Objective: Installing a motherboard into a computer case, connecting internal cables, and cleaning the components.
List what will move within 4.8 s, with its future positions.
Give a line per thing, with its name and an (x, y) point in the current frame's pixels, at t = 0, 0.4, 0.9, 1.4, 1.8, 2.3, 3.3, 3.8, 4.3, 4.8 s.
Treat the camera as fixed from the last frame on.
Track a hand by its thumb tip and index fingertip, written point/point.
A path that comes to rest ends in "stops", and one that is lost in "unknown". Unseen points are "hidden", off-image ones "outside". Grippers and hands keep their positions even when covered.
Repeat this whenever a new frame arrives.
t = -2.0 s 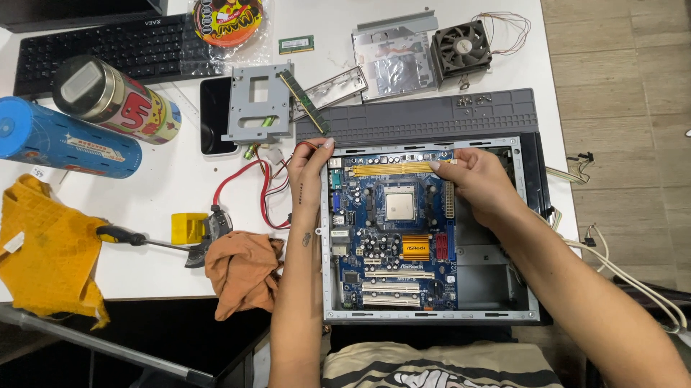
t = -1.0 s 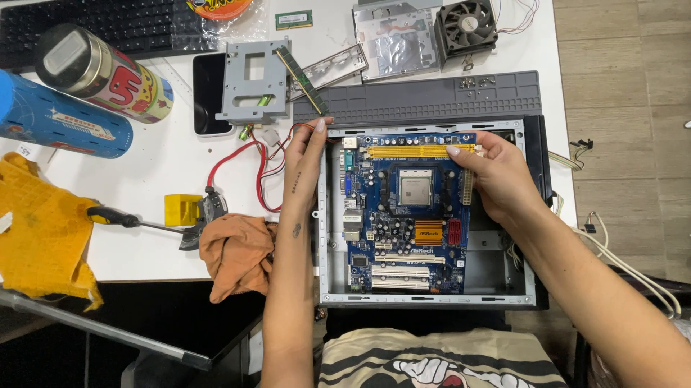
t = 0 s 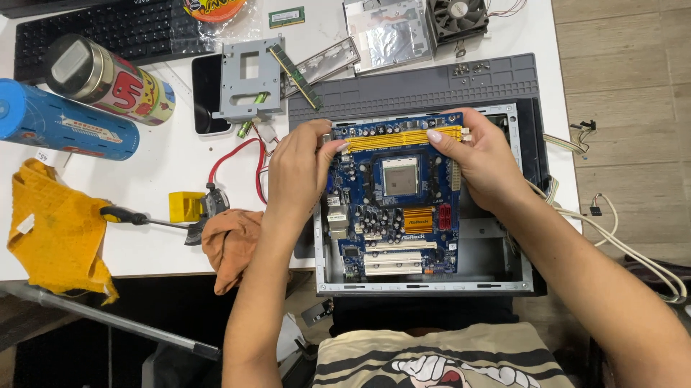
blue motherboard: (395, 196) (397, 161) (364, 181) (384, 242) (426, 250) (419, 219) (419, 211) (406, 202) (403, 199) (400, 198)
left hand: (344, 141)/(326, 133) (316, 140)/(285, 110) (282, 254)/(295, 217) (288, 298)/(306, 283) (323, 292)/(338, 272) (331, 270)/(344, 261) (291, 243)/(302, 236) (309, 207)/(313, 198) (321, 206)/(310, 194) (311, 213)/(311, 202)
right hand: (426, 132)/(431, 117) (442, 90)/(447, 70) (328, 126)/(323, 103) (393, 148)/(383, 127) (390, 193)/(402, 186) (383, 163)/(414, 171) (379, 154)/(416, 166) (374, 145)/(406, 163) (374, 146)/(400, 152) (401, 195)/(396, 181)

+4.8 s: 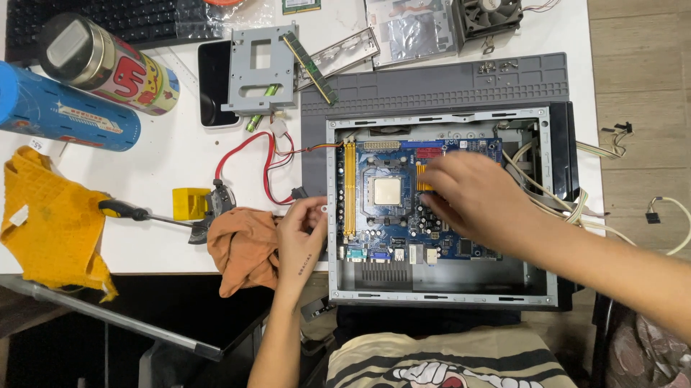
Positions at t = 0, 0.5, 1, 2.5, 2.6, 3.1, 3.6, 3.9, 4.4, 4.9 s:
left hand: (326, 213)/(326, 202) (329, 226)/(342, 218) (331, 230)/(342, 223) (307, 143)/(301, 116) (298, 161)/(293, 136) (309, 240)/(309, 234) (301, 244)/(299, 237) (303, 240)/(299, 236) (302, 240)/(300, 234) (307, 239)/(304, 233)
right hand: (425, 198)/(419, 183) (430, 266)/(435, 252) (430, 263)/(439, 251) (531, 215)/(546, 192) (491, 238)/(504, 216) (431, 268)/(431, 245) (477, 279)/(482, 273) (452, 310)/(489, 305) (481, 283)/(524, 307) (472, 273)/(514, 294)

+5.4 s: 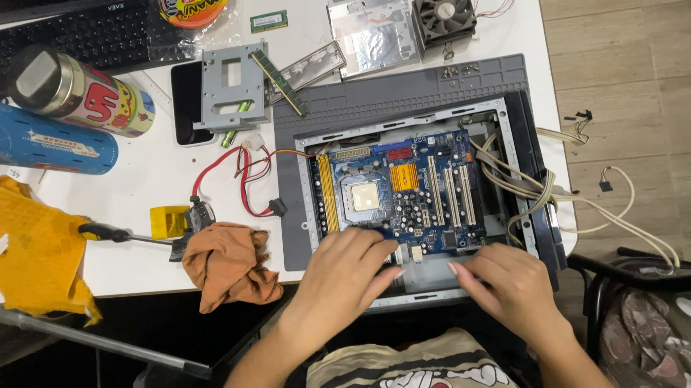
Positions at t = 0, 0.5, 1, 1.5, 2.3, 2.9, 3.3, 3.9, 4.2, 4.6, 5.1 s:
blue motherboard: (397, 199) (398, 200) (396, 198) (400, 202) (402, 198) (410, 206) (447, 231) (469, 225) (473, 236) (473, 240) (470, 241)
left hand: (400, 273)/(394, 248) (403, 251)/(412, 251) (421, 265)/(413, 244) (428, 271)/(413, 251) (433, 272)/(411, 252) (435, 283)/(415, 263) (458, 319)/(440, 301) (335, 315)/(347, 238) (335, 306)/(376, 264) (345, 310)/(372, 291) (392, 331)/(374, 279)
right hand: (455, 265)/(470, 274) (461, 266)/(473, 275) (464, 268)/(476, 277) (474, 274)/(483, 285) (507, 258)/(504, 262) (505, 224)/(492, 186) (511, 261)/(481, 221) (563, 260)/(569, 267) (563, 257)/(560, 259) (571, 269)/(582, 286) (570, 279)/(540, 259)

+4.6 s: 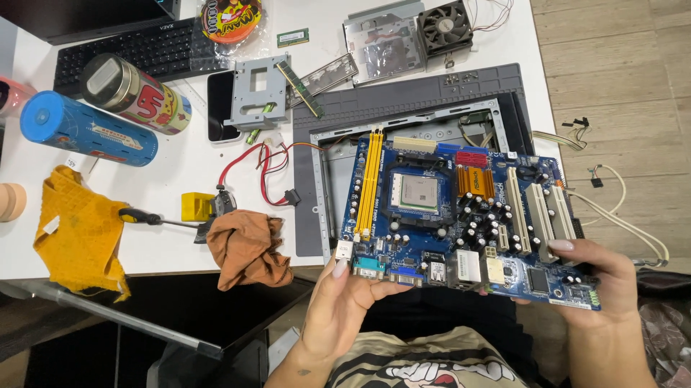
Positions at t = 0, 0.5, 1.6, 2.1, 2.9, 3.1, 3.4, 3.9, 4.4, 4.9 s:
blue motherboard: (464, 218) (461, 220) (488, 215) (469, 214) (339, 220) (248, 234) (160, 260) (89, 301) (127, 302) (190, 271)
orange-brown cloth: (246, 248) (246, 248) (246, 248) (246, 248) (246, 248) (246, 248) (246, 248) (246, 248) (253, 243) (287, 124)
left hand: (345, 262)/(368, 246) (385, 285)/(372, 246) (401, 286)/(423, 284) (399, 277)/(395, 233) (293, 273)/(285, 243) (205, 286)/(198, 255) (127, 324)/(110, 307) (69, 375)/(66, 358) (95, 366)/(88, 356) (165, 306)/(152, 279)
right hand: (557, 248)/(566, 262) (552, 252)/(526, 236) (574, 259)/(565, 238) (495, 310)/(508, 272) (441, 306)/(441, 266) (425, 297)/(421, 264) (437, 293)/(439, 272) (336, 289)/(312, 247) (252, 241)/(233, 237) (289, 137)/(269, 91)

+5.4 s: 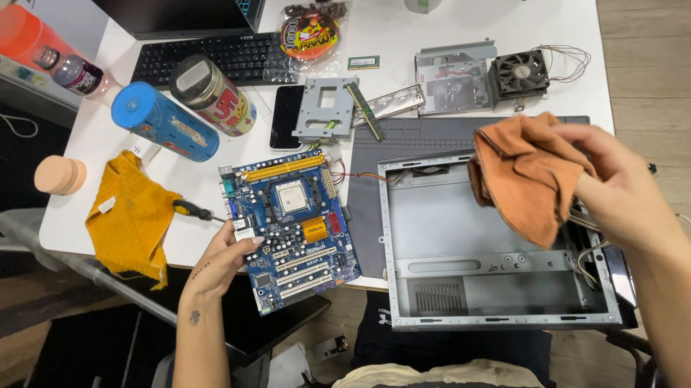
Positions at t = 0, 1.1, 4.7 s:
orange-brown cloth: (529, 172) (614, 296) (555, 267)
silver I/O shield plate: (393, 102) (393, 102) (219, 211)
left hand: (261, 239)/(257, 213) (278, 186)/(242, 213) (213, 192)/(215, 193)
right hand: (546, 168)/(543, 137) (573, 260)/(570, 270) (561, 275)/(565, 272)

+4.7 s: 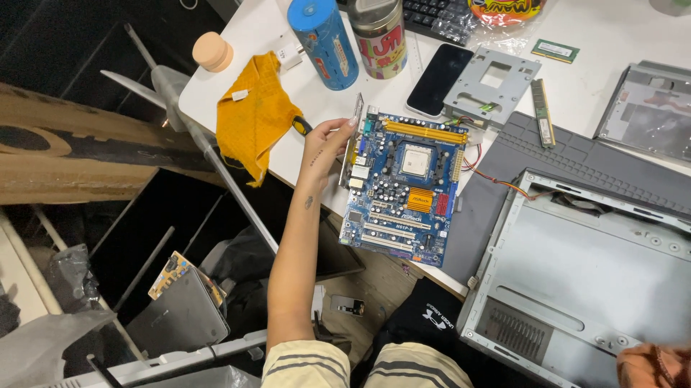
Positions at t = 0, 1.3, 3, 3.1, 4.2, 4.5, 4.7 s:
orange-brown cloth: (655, 366) (635, 383) (624, 383) outside outside outside outside
silver I/O shield plate: (351, 140) (359, 138) (357, 133) (342, 128) hidden hidden hidden
left hand: (358, 120)/(352, 122) (370, 117)/(363, 120) (365, 112)/(359, 114) (344, 111)/(345, 110) (507, 215)/(488, 201) (508, 215)/(494, 206) (510, 216)/(496, 205)
right hand: (649, 376)/(656, 376) (612, 327)/(606, 339) outside/(684, 380) (670, 379)/(662, 382) outside outside outside

